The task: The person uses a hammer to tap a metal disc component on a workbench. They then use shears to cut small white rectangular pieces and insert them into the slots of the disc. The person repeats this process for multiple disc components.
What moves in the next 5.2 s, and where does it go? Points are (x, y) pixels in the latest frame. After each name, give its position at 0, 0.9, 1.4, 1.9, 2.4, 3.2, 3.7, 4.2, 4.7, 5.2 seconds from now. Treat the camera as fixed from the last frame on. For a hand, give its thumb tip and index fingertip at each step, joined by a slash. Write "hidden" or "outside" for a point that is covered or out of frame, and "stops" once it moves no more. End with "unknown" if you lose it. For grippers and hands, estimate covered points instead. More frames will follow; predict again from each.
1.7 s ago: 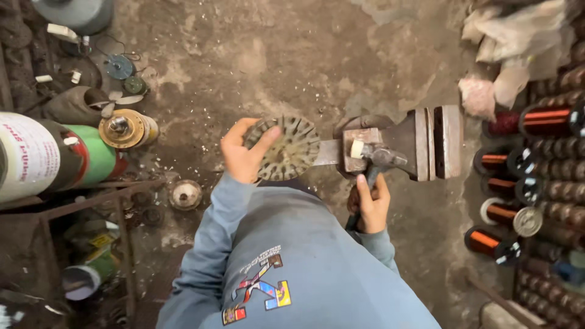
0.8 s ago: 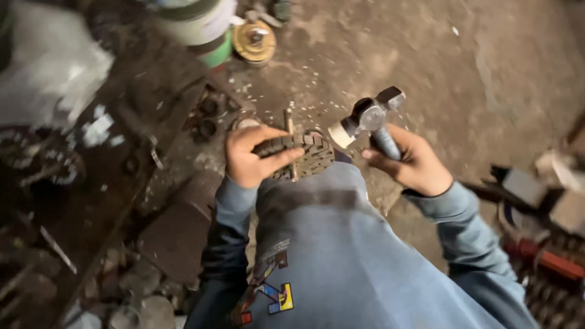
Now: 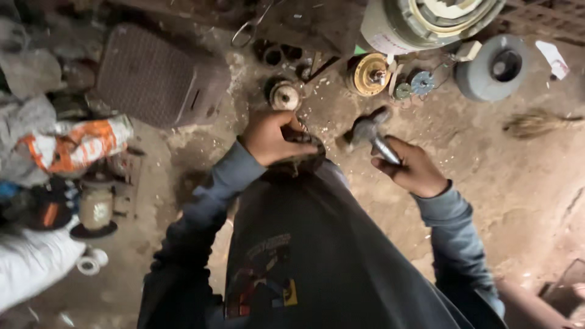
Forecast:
slotted metal disc with shaft: (300, 151) (334, 43) (364, 11) outside outside outside stops
hammer with white tip: (382, 146) (460, 34) (411, 41) (420, 9) outside outside outside outside stops
large metal shears: (256, 22) (256, 22) (256, 22) (256, 22) (256, 22) (256, 22) (256, 22) outside outside outside
left hand: (310, 150)/(295, 130) (334, 63)/(331, 47) (357, 39)/(356, 23) outside outside outside outside outside outside outside
right hand: (374, 159)/(374, 150) (419, 57)/(432, 42) (389, 73)/(401, 67) (390, 36)/(398, 33) outside outside outside outside outside outside

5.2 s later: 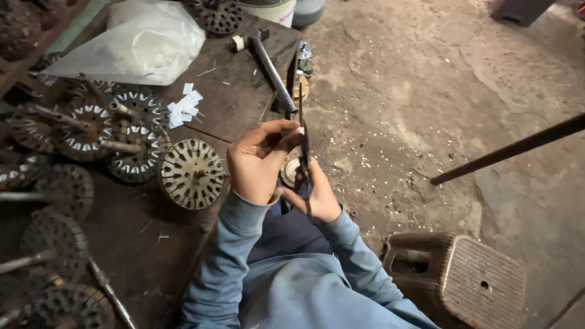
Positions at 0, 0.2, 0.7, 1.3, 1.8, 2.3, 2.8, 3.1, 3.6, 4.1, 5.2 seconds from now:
slotted metal disc with shaft: (192, 174) (192, 174) (192, 174) (192, 174) (192, 174) (192, 174) (192, 174) (192, 174) (192, 174) (192, 174) (244, 173)
large metal shears: (304, 151) (302, 149) (302, 149) (281, 152) (261, 108) (272, 107) stops
small white rectangular piece: (298, 132) (294, 135) (292, 141) (259, 150) (222, 171) (253, 171) (255, 191) (245, 200) (222, 171) (223, 184) hidden
left hand: (292, 140)/(292, 125) (293, 141)/(289, 129) (293, 147)/(286, 138) (257, 153)/(244, 146) (221, 177)/(213, 168) (247, 179)/(243, 168) (254, 200)/(250, 200) (244, 200)/(235, 203) (220, 184)/(206, 168) (222, 198)/(210, 185) (262, 201)/(252, 181)
right hand: (280, 192)/(294, 159) (279, 189)/(292, 162) (297, 184)/(303, 178) (279, 184)/(293, 182) (263, 135)/(270, 124) (266, 181)/(264, 163) (264, 197)/(264, 190) (247, 211)/(248, 195) (234, 174)/(237, 166) (235, 188)/(228, 163) (279, 190)/(278, 178)

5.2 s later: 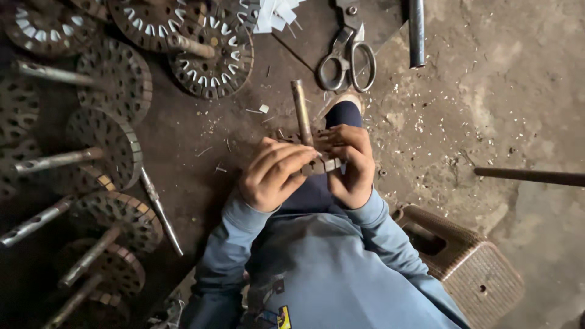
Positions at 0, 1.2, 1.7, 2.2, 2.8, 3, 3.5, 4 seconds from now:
slotted metal disc with shaft: (316, 159) (288, 155) (282, 144) (270, 180) (277, 184) (279, 185) (283, 179) (287, 174)
hammer with white tip: (417, 27) (417, 27) (417, 27) (417, 27) (417, 27) (417, 27) (417, 27) outside
left hand: (306, 169)/(309, 150) (267, 163)/(265, 141) (261, 154)/(252, 138) (266, 199)/(250, 184) (268, 207)/(263, 192) (269, 210)/(262, 196) (274, 208)/(266, 194) (287, 202)/(275, 189)
right hand: (327, 159)/(334, 150) (289, 165)/(296, 146) (298, 131)/(302, 115) (277, 183)/(279, 170) (279, 202)/(284, 181) (278, 204)/(285, 181) (381, 48)/(391, 47) outside

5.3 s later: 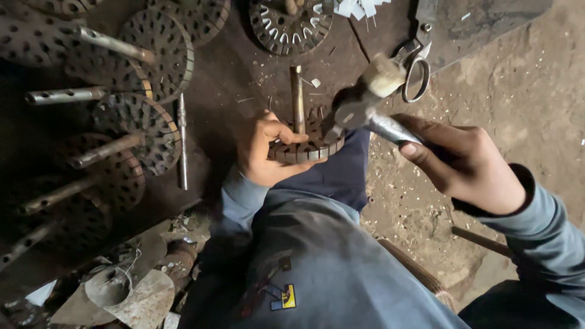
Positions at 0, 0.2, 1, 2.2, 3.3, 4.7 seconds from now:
slotted metal disc with shaft: (308, 143) (309, 153) (290, 142) (270, 124) (263, 127) (254, 127)
hammer with white tip: (388, 128) (374, 148) (355, 146) (356, 140) (369, 122) (331, 161)
left hand: (320, 159)/(291, 134) (319, 171)/(294, 143) (303, 163)/(292, 125) (261, 96)/(248, 101) (260, 98)/(249, 100) (245, 101)/(235, 110)
right hand: (404, 153)/(395, 123) (395, 170)/(382, 140) (348, 163)/(350, 146) (344, 166)/(344, 148) (349, 140)/(363, 117) (314, 178)/(318, 173)

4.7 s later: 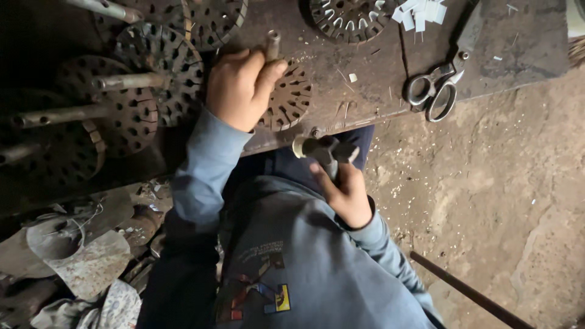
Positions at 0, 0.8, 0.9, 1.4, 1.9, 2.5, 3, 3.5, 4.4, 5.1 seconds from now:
slotted metal disc with shaft: (284, 96) (364, 77) (360, 62) (326, 18) stops
hammer with white tip: (329, 160) (492, 94) (502, 79) (487, 68) stops
large metal shears: (459, 60) (459, 60) (459, 60) (459, 60) (459, 60) (416, 99) (388, 127) (387, 124) (519, 82) (558, 54)
small white rectangular piece: hidden hidden hidden hidden hidden hidden (421, 90) (430, 79) (447, 56) (445, 112)
left hand: (284, 66)/(268, 73) (349, 14)/(363, 37) (344, 8)/(358, 29) outside (447, 12)/outside (441, 45)/(444, 34) (416, 94)/(427, 85) (422, 85)/(428, 75) (441, 60)/(443, 51) (434, 115)/(436, 106)
right hand: (316, 170)/(320, 166) (515, 66)/(526, 62) (521, 49)/(537, 42) (467, 50)/(475, 39) (447, 85)/(468, 77) (404, 134)/(398, 142) (362, 151)/(380, 142) (371, 147)/(380, 148) (465, 104)/(497, 97) (452, 127)/(454, 122)

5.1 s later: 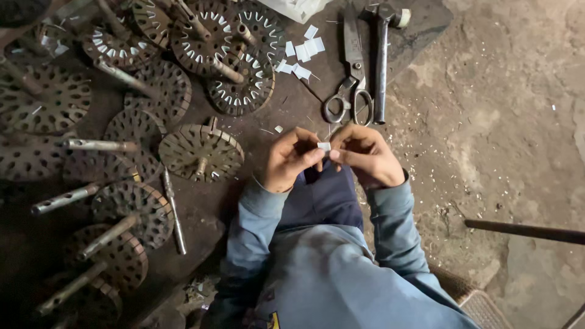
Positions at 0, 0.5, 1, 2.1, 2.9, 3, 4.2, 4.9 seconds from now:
large metal shears: (356, 71) (356, 71) (360, 91) (322, 175) (331, 144) (346, 123) (343, 78) (343, 78)
small white rectangular piece: (324, 146) (314, 145) (300, 138) (318, 136) (288, 120) (307, 132) (288, 165) (226, 176)
left hand: (318, 153)/(317, 145) (314, 151)/(310, 145) (309, 144)/(302, 136) (312, 142)/(315, 129) (281, 118)/(280, 113) (303, 130)/(303, 124) (290, 172)/(288, 171) (201, 184)/(196, 174)
right hand: (335, 154)/(334, 149) (322, 145)/(326, 139) (342, 123)/(357, 115) (303, 225)/(316, 212) (329, 178)/(325, 180) (337, 146)/(332, 153) (298, 169)/(294, 164) (237, 177)/(232, 171)

